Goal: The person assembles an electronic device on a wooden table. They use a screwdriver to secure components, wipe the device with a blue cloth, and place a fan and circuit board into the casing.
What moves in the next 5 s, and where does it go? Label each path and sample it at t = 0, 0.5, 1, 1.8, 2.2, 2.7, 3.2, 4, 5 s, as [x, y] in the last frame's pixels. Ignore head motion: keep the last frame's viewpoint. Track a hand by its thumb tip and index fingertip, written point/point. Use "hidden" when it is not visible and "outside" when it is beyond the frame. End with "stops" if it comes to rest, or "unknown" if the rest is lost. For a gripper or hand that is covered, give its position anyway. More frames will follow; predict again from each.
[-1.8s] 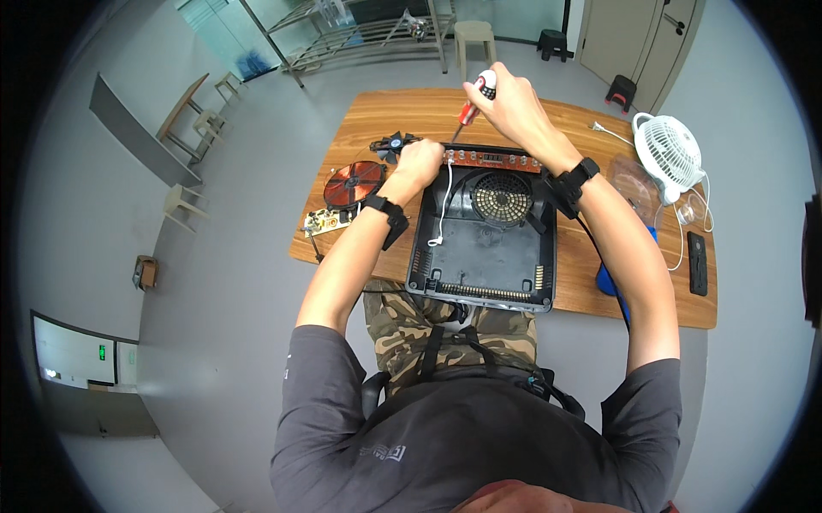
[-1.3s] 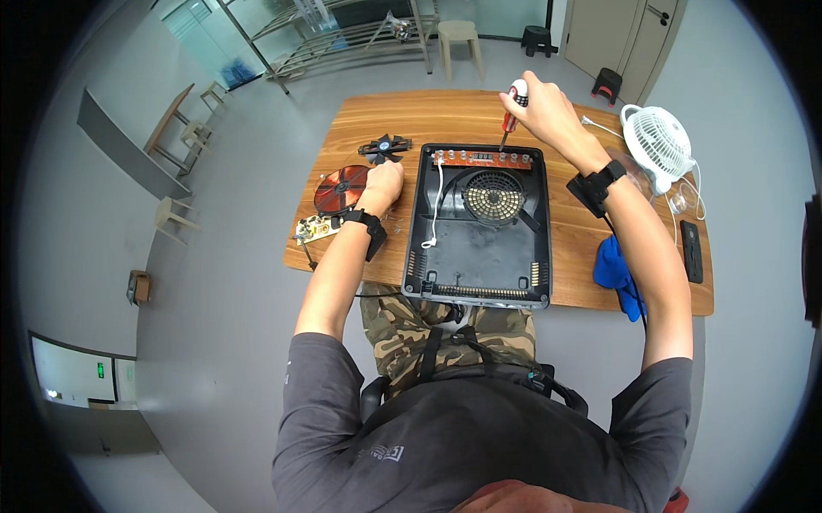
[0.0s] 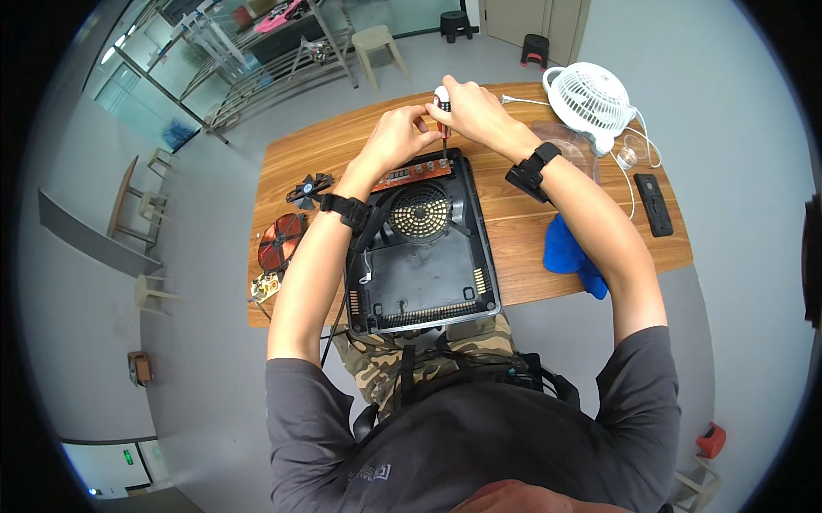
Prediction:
left hand: [437, 136]/[431, 116] [446, 135]/[441, 129] stops
right hand: [429, 107]/[450, 95] [426, 108]/[448, 95] [425, 108]/[447, 95] [426, 107]/[443, 96] [425, 107]/[444, 96] [426, 107]/[445, 95] [415, 105]/[431, 97] stops

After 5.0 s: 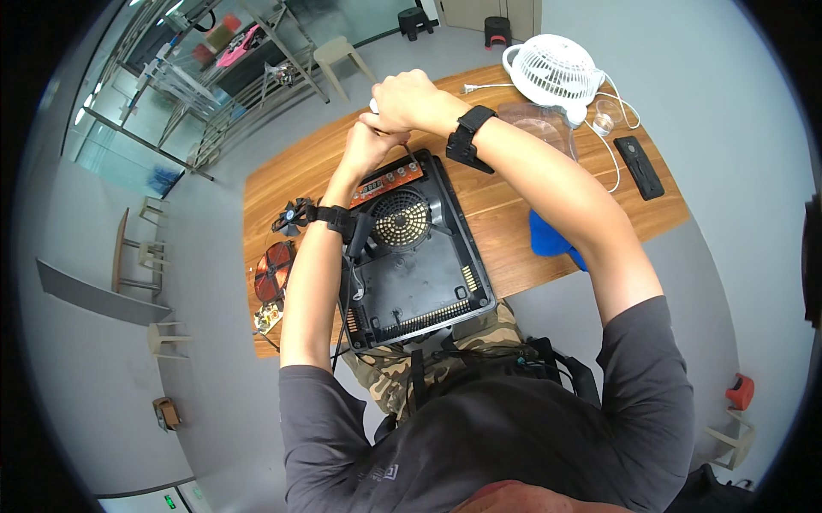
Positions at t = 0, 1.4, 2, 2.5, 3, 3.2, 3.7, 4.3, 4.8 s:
left hand: [405, 134]/[401, 133] [417, 135]/[397, 131] [416, 130]/[398, 125] [415, 138]/[399, 132] [416, 135]/[398, 130] [413, 138]/[397, 133] [416, 136]/[402, 129] [419, 132]/[399, 127] [398, 168]/[390, 163]
right hand: [373, 117]/[391, 107] [382, 112]/[398, 103] [385, 114]/[390, 101] [382, 118]/[396, 108] [379, 116]/[387, 97] [384, 119]/[386, 100] [388, 124]/[386, 99] [385, 111]/[398, 95] [357, 107]/[377, 89]

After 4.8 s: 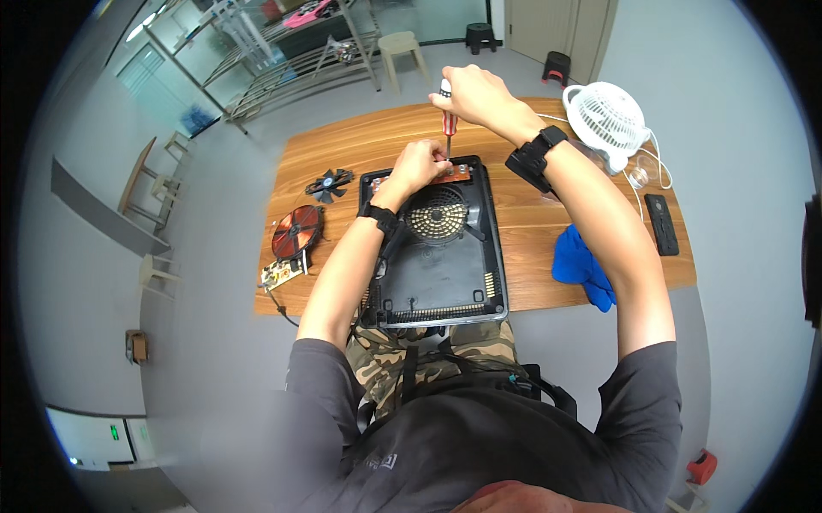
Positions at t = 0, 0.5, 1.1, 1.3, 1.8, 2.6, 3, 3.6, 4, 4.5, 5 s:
red and white screwdriver: [450, 119] [426, 124] [498, 139] [508, 147] [525, 161] [538, 214] [530, 233] [529, 242] stops
left hand: [448, 166]/[441, 159] [384, 181]/[384, 181] [341, 222]/[339, 220] [345, 225]/[343, 222] [345, 226]/[343, 223] [373, 268]/[359, 272] [372, 267]/[359, 271] [372, 266]/[357, 270] [365, 267]/[352, 269] [371, 267]/[353, 274] [373, 270]/[356, 274]
right hand: [433, 97]/[454, 87] [415, 103]/[440, 95] [495, 118]/[519, 113] [506, 127]/[528, 123] [527, 143]/[547, 143] [547, 214]/[565, 208] [532, 246]/[548, 238] [527, 239]/[552, 239] [486, 236]/[504, 235] [491, 239]/[507, 242] [491, 242]/[507, 245]

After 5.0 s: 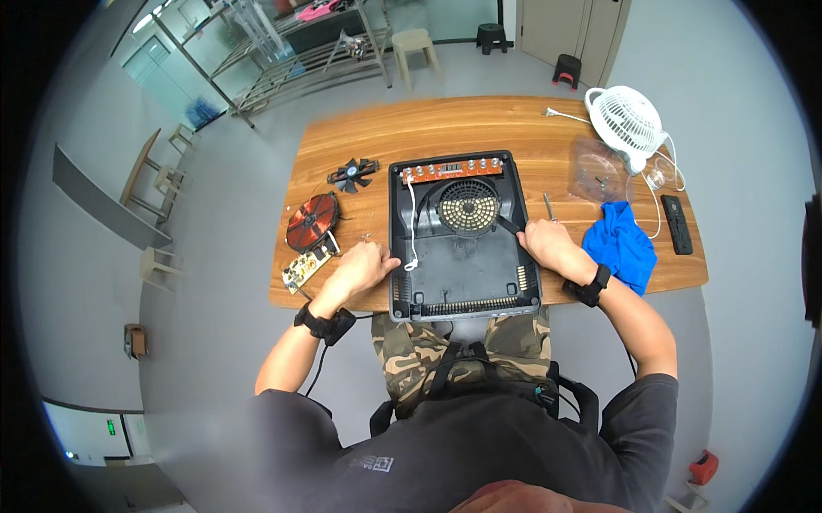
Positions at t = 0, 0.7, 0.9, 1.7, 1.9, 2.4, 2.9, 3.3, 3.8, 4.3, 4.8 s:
long orange circuit board with white cable: [452, 171] [456, 168] [458, 167] [454, 170] [455, 170] [451, 153] [407, 116] [413, 142] stops
left hand: [400, 263]/[380, 267] [449, 180]/[444, 161] [455, 182]/[453, 160] [446, 183]/[440, 162] [450, 181]/[442, 161] [444, 163]/[438, 146] [398, 126]/[393, 110] [405, 154]/[402, 137] [409, 162]/[404, 149] [401, 170]/[397, 163] [398, 216]/[383, 184]
right hand: [519, 236]/[532, 240] [515, 235]/[529, 239] [514, 236]/[529, 239] [487, 173]/[489, 158] [488, 174]/[488, 158] [491, 161]/[487, 143] [449, 121]/[445, 104] [450, 149]/[440, 133] [451, 156]/[442, 139] [533, 155]/[529, 138] [601, 244]/[613, 213]

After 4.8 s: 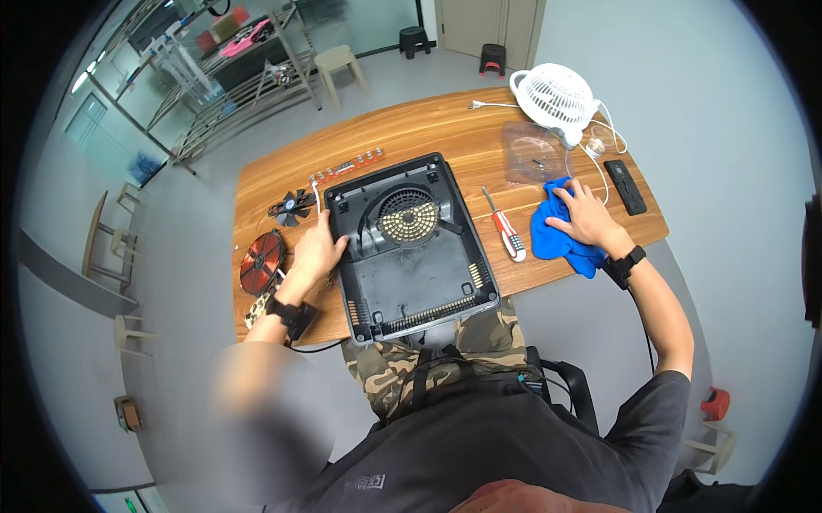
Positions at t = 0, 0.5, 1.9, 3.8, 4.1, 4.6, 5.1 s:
blue cloth: [565, 230] [557, 221] [408, 186] [381, 200] stops
left hand: [344, 239]/[323, 211] [360, 237]/[344, 211] [386, 254]/[385, 220] stops
right hand: [551, 223]/[558, 190] [558, 196]/[548, 169] [394, 204]/[371, 194] [364, 206]/[335, 186] [365, 214]/[349, 191] [364, 212]/[346, 195] [363, 211]/[345, 198]

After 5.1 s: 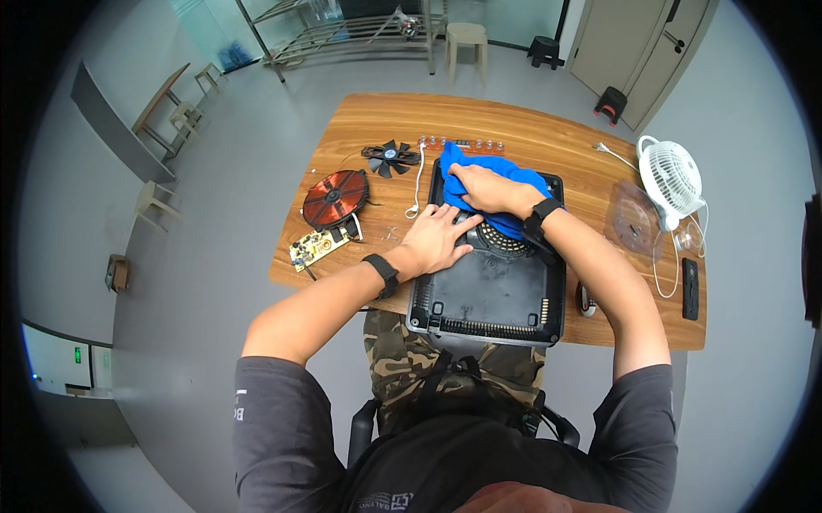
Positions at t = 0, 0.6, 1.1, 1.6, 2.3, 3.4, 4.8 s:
blue cloth: [492, 192] [486, 196] [485, 191] [488, 192] [502, 193] [523, 203] [547, 216]
right hand: [462, 197]/[449, 175] [453, 195]/[441, 173] [453, 190]/[435, 172] [450, 187]/[439, 173] [469, 160]/[458, 139] [509, 201]/[499, 176] [525, 202]/[519, 181]

